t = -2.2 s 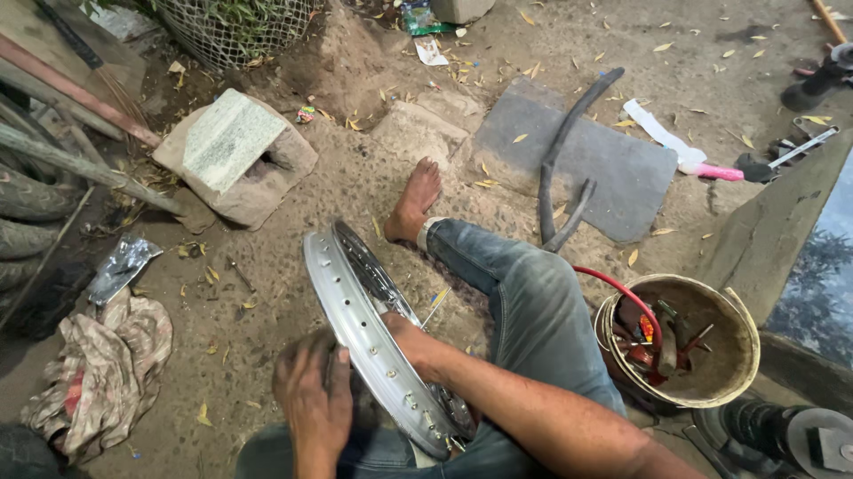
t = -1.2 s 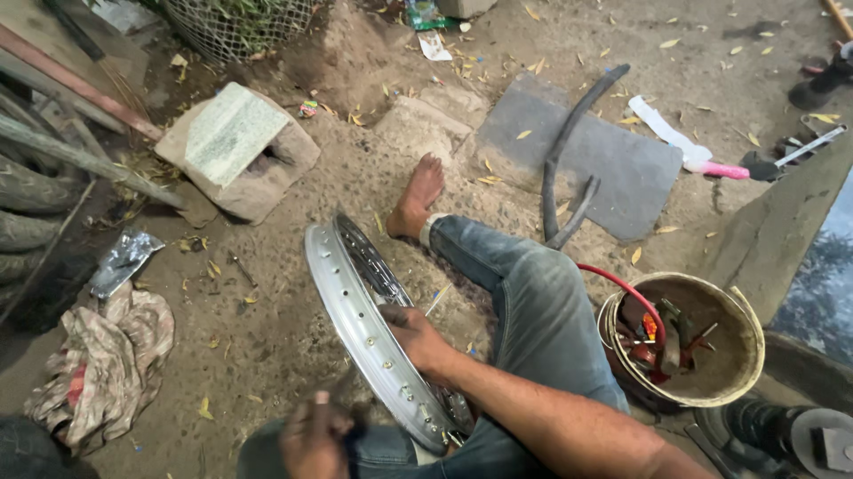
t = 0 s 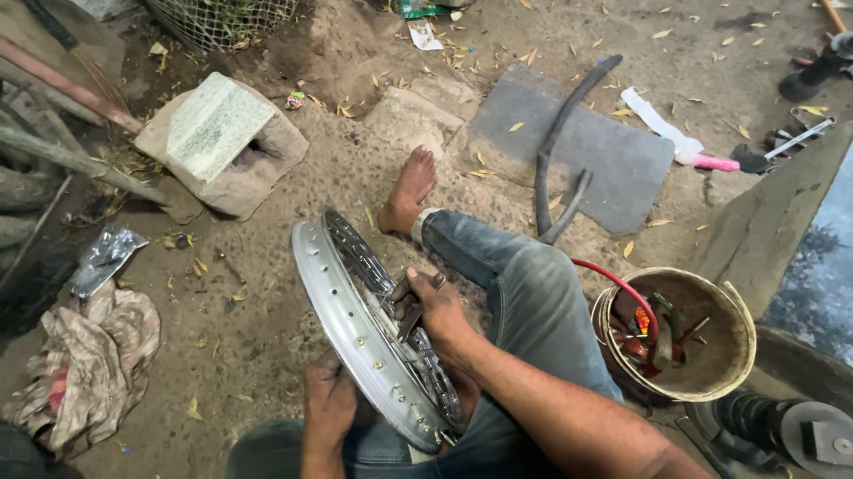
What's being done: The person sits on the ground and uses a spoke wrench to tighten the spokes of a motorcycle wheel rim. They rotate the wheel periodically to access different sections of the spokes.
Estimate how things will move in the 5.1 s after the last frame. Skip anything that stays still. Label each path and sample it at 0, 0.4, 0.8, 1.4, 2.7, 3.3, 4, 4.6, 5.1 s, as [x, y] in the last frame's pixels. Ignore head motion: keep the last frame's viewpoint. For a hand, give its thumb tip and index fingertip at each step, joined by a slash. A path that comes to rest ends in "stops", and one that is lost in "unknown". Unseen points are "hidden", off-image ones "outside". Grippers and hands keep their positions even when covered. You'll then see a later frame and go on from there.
flat metal spoke wrench: [411, 319] [407, 325] [398, 313] [392, 319] hidden [339, 382] [402, 301] [393, 306] [395, 294]
left hand: [354, 362]/[367, 356] [355, 358]/[362, 349] [354, 347]/[360, 336] [355, 346]/[376, 350] [367, 353]/[344, 333] [331, 396]/[339, 377] [360, 342]/[368, 337] [359, 341]/[365, 327] [361, 340]/[376, 328]
right hand: [410, 271]/[397, 297] [403, 274]/[396, 304] [400, 282]/[395, 306] [386, 305]/[384, 312] [355, 346]/[346, 342] [367, 315]/[356, 323] [419, 269]/[414, 282] [389, 288]/[389, 300] [389, 308]/[387, 298]

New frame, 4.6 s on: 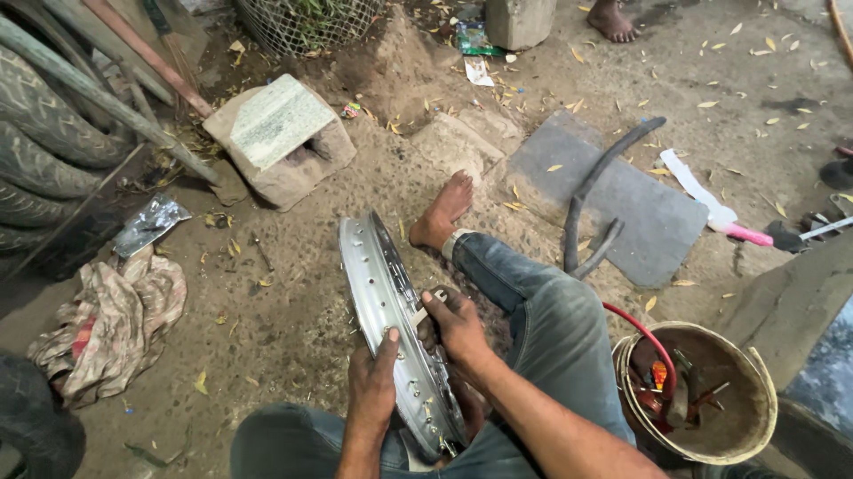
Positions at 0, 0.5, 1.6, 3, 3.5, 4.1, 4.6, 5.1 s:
silver motorcycle wheel rim with hub and spokes: [393, 335] [391, 334] [397, 332] [400, 323] [400, 308] stops
right hand: [425, 293]/[422, 304] [426, 308]/[425, 300] [404, 312]/[392, 314] [462, 262]/[463, 272] [455, 266]/[459, 276] [450, 273]/[453, 284] stops

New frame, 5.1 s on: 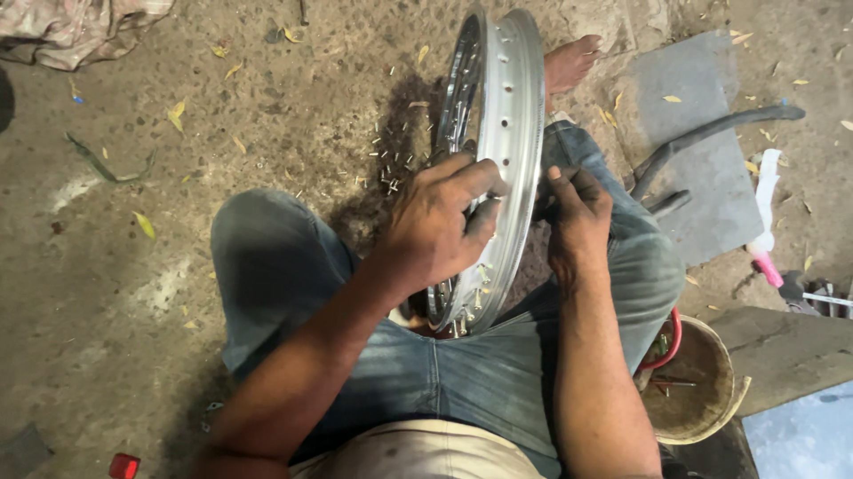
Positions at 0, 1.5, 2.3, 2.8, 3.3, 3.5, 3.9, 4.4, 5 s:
silver motorcycle wheel rim with hub and spokes: [496, 166] [492, 199] [473, 187] [483, 196] [477, 193] [476, 194] [476, 180] [451, 137] [443, 103]
left hand: [496, 207]/[496, 191] [513, 217]/[505, 202] [379, 173]/[378, 158] [367, 169]/[369, 170] [459, 218]/[459, 207] [483, 239]/[481, 224] [473, 237]/[473, 230] [423, 161]/[428, 169] [407, 116]/[407, 114]
right hand: [552, 172]/[548, 187] [543, 185]/[539, 201] [537, 179]/[530, 191] [539, 167]/[533, 179] [517, 200]/[521, 217] [511, 192]/[516, 185] [493, 195]/[494, 200] [470, 203]/[474, 206] [488, 186]/[497, 194]

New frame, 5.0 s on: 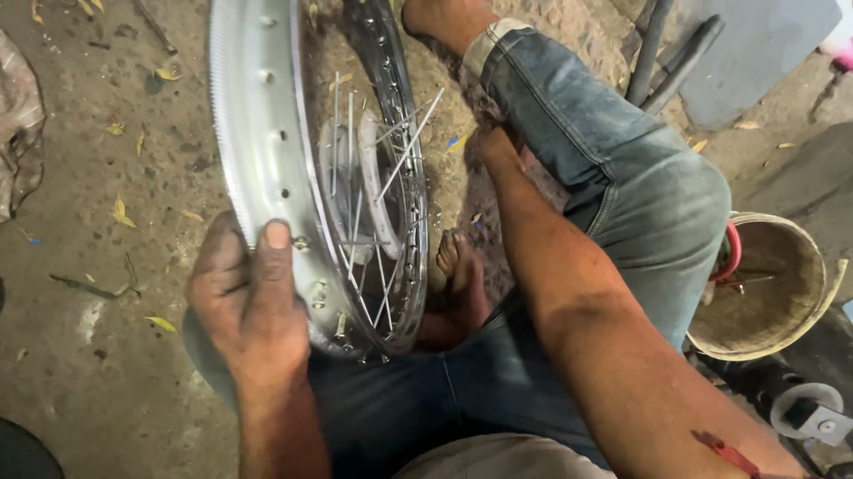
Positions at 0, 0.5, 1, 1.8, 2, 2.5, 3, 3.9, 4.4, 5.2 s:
silver motorcycle wheel rim with hub and spokes: [320, 166] [315, 204] [378, 295] [440, 228] [438, 231] [437, 249] [437, 245] [432, 255] [425, 255] [427, 260]
left hand: [273, 225]/[282, 207] [277, 201]/[294, 209] [336, 317]/[338, 274] [397, 192]/[409, 179] [394, 188]/[412, 186] [450, 219]/[421, 198] [445, 181]/[397, 197] [426, 217]/[416, 204] [424, 229]/[410, 200] [432, 242]/[424, 213]
right hand: [483, 136]/[499, 138] [475, 139]/[487, 148] [454, 200]/[461, 201] [458, 205]/[457, 235] [453, 197]/[457, 237] [449, 192]/[451, 219] [443, 194]/[448, 222] [447, 201]/[451, 229] stops

